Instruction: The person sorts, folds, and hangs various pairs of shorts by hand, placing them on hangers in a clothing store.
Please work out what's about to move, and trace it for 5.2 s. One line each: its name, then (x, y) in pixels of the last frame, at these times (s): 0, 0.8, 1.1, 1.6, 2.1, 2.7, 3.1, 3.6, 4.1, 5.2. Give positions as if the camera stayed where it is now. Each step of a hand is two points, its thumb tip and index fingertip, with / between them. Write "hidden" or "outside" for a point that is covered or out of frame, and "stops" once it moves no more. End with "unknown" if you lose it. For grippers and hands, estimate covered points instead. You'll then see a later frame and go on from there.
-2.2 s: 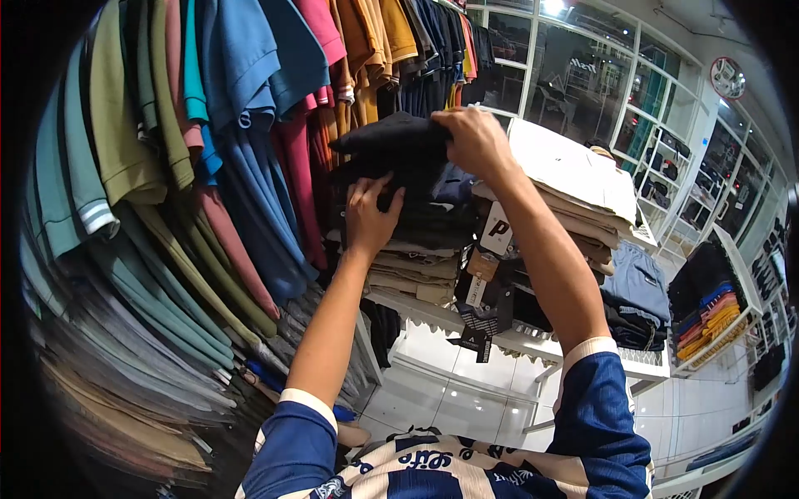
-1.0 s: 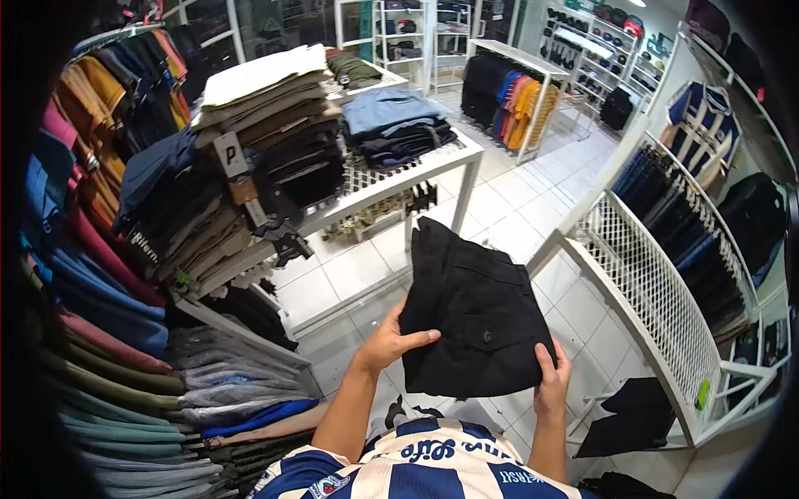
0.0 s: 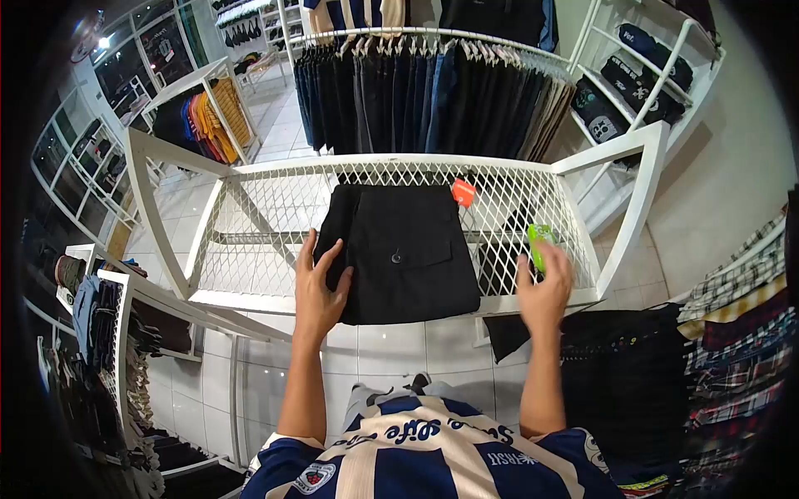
black cargo shorts: (399, 253) (395, 256) (395, 256) (395, 256) (395, 256) (395, 256) (395, 256) (395, 256) (396, 225) (381, 140)
green lint brush: (539, 245) (411, 188) (408, 163) (334, 198) (360, 197) (448, 216) (465, 243) (507, 264) hidden (510, 263)
left hand: (349, 274)/(341, 240) (356, 283)/(354, 250) stops
right hand: (520, 260)/(536, 240) (408, 204)/(410, 167) (404, 178)/(396, 158) (340, 214)/(322, 195) (367, 213)/(357, 194) (440, 234)/(449, 204) (452, 263)/(470, 230) (494, 275)/(512, 251) (460, 273)/(451, 240) (422, 195)/(429, 174)

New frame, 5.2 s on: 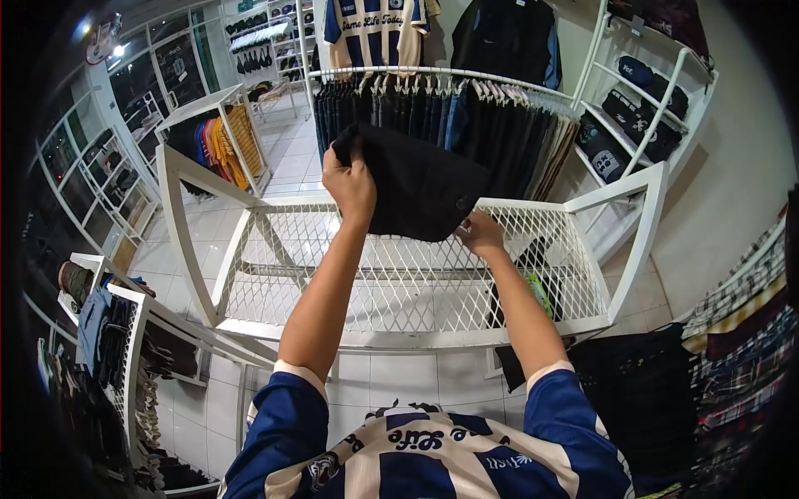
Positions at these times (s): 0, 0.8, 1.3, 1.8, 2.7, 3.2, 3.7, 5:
black cargo shorts: (415, 182) (432, 197) (417, 282) stops
green lint brush: (538, 294) (538, 294) (538, 294) (494, 271) (370, 220) (389, 230) (395, 215) (513, 280)
left hand: (356, 137)/(352, 133) (346, 124)/(347, 131) (392, 235)/(364, 214) (385, 310)/(374, 275) (380, 315)/(353, 283) (378, 312)/(354, 280) (380, 311)/(354, 278) (391, 360)/(387, 312)
right hand: (451, 235)/(456, 215) (507, 221)/(484, 215) (483, 310)/(495, 294) (483, 274)/(499, 243) (378, 236)/(364, 211) (398, 248)/(389, 231) (400, 232)/(392, 210) (507, 288)/(522, 263)

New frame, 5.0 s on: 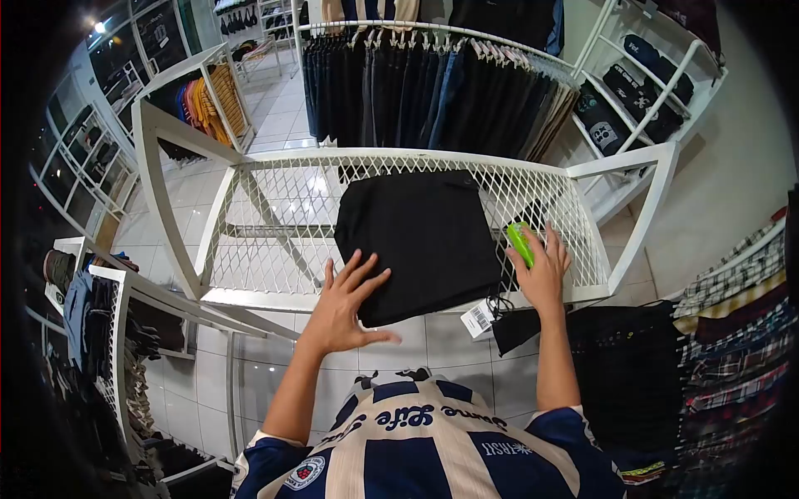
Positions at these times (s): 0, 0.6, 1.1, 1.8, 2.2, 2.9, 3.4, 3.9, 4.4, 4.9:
black cargo shorts: (417, 245) (420, 189) (406, 170) (347, 182) (366, 233) (358, 233) stops
green lint brush: (521, 243) (527, 248) (527, 248) (522, 240) (519, 235) (282, 227) (465, 173) (441, 205) (520, 203) (464, 217)
left hand: (394, 327)/(389, 274) (369, 126)/(374, 130) (367, 68)/(373, 71) (174, 178)/(172, 174) (250, 287)/(228, 269) (294, 276)/(256, 256) stops
right hand: (513, 252)/(530, 226) (484, 199)/(501, 159) (454, 219)/(478, 222) (454, 145)/(457, 132) (515, 228)/(526, 205) (286, 240)/(287, 211) (456, 186)/(472, 160) (437, 224)/(444, 197) (513, 211)/(525, 193) (457, 234)/(464, 209)

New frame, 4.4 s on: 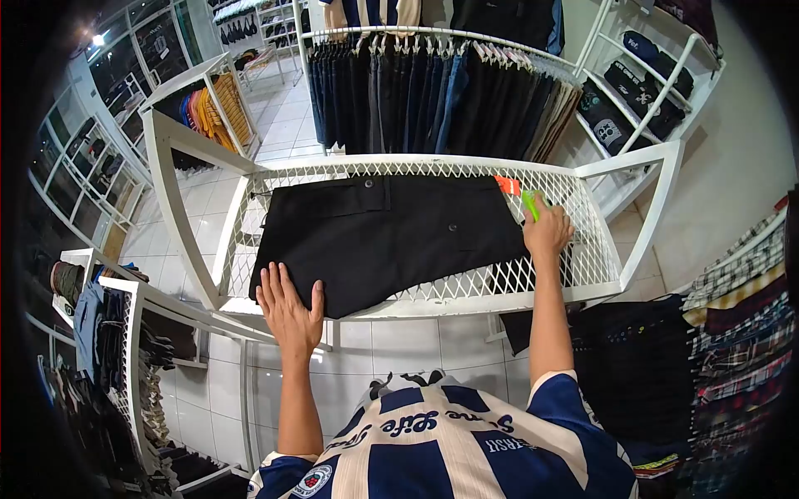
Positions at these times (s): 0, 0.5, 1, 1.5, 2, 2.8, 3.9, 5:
black cargo shorts: (381, 240) (381, 240) (381, 240) (381, 240) (380, 238) (404, 235) (377, 199) (468, 236)
green lint brush: (533, 205) (481, 220) (526, 221) (547, 233) (547, 233) (581, 226) (586, 233) (586, 233)
right hand: (527, 212)/(537, 194) (474, 237)/(480, 212) (518, 231)/(529, 209) (482, 273)/(487, 232) (489, 219)/(508, 207) (577, 234)/(587, 222) (450, 147)/(453, 142) (507, 242)/(517, 237)

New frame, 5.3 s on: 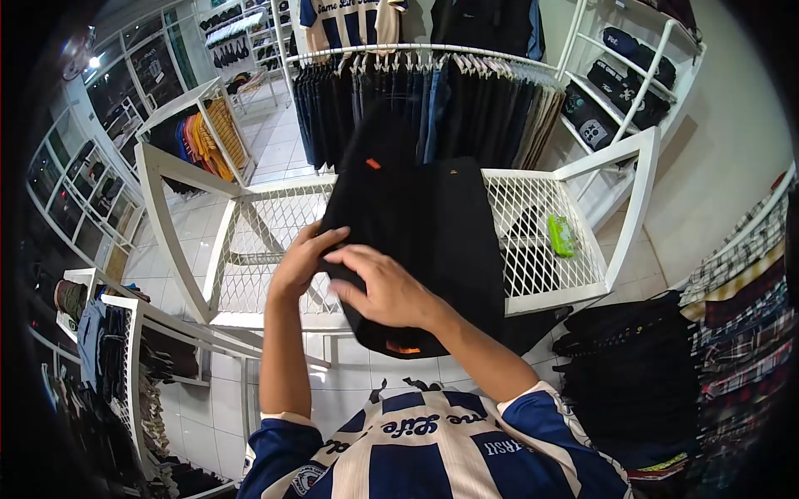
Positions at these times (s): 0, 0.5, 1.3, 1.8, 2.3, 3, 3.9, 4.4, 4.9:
black cargo shorts: (418, 243) (391, 261) (396, 256) stops
green lint brush: (562, 235) (562, 235) (482, 238) (427, 194) (411, 189) (407, 151) (352, 135) (289, 211) (297, 288)
left hand: (340, 228)/(341, 223) (295, 287)/(284, 262) (405, 307)/(378, 268) (407, 307)/(372, 270) (407, 310)/(373, 272) (358, 310)/(320, 283) unknown
right hand: (334, 285)/(328, 255) (493, 272)/(502, 251) (479, 251)/(485, 223) (432, 213)/(427, 185) (421, 213)/(412, 189) (414, 163)/(409, 146) (357, 145)/(358, 130) (316, 231)/(306, 208) (337, 301)/(329, 276)

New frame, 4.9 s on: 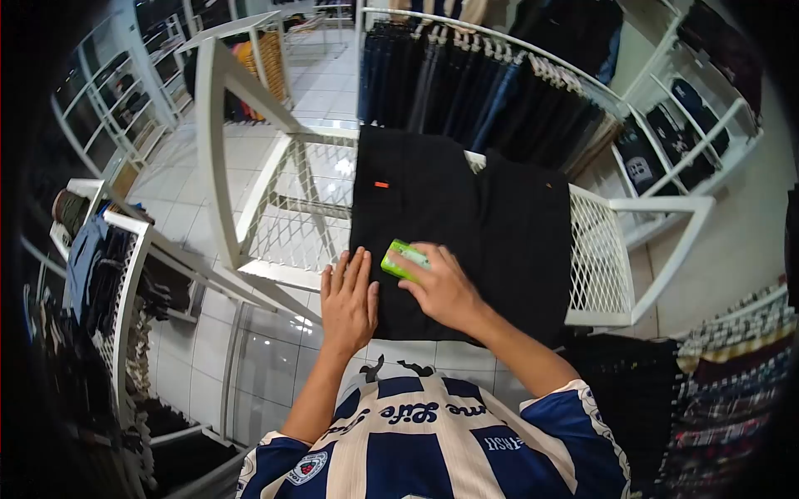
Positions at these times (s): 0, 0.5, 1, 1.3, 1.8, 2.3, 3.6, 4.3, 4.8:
green lint brush: (404, 261) (510, 285) (617, 273) (620, 287) (593, 378) hidden hidden hidden hidden
left hand: (374, 285)/(366, 255) (384, 291)/(365, 253) (382, 290)/(365, 254) (388, 326)/(368, 293) (268, 413)/(256, 400) (158, 312)/(154, 305) (159, 299)/(147, 295) (157, 297)/(150, 297) (163, 302)/(154, 299)
right hand: (411, 277)/(410, 249) (498, 298)/(511, 276) (605, 269)/(619, 258) (583, 291)/(604, 275) (297, 416)/(284, 407) (166, 288)/(167, 284) (158, 287)/(156, 285) (155, 275)/(160, 275) (169, 283)/(170, 288)

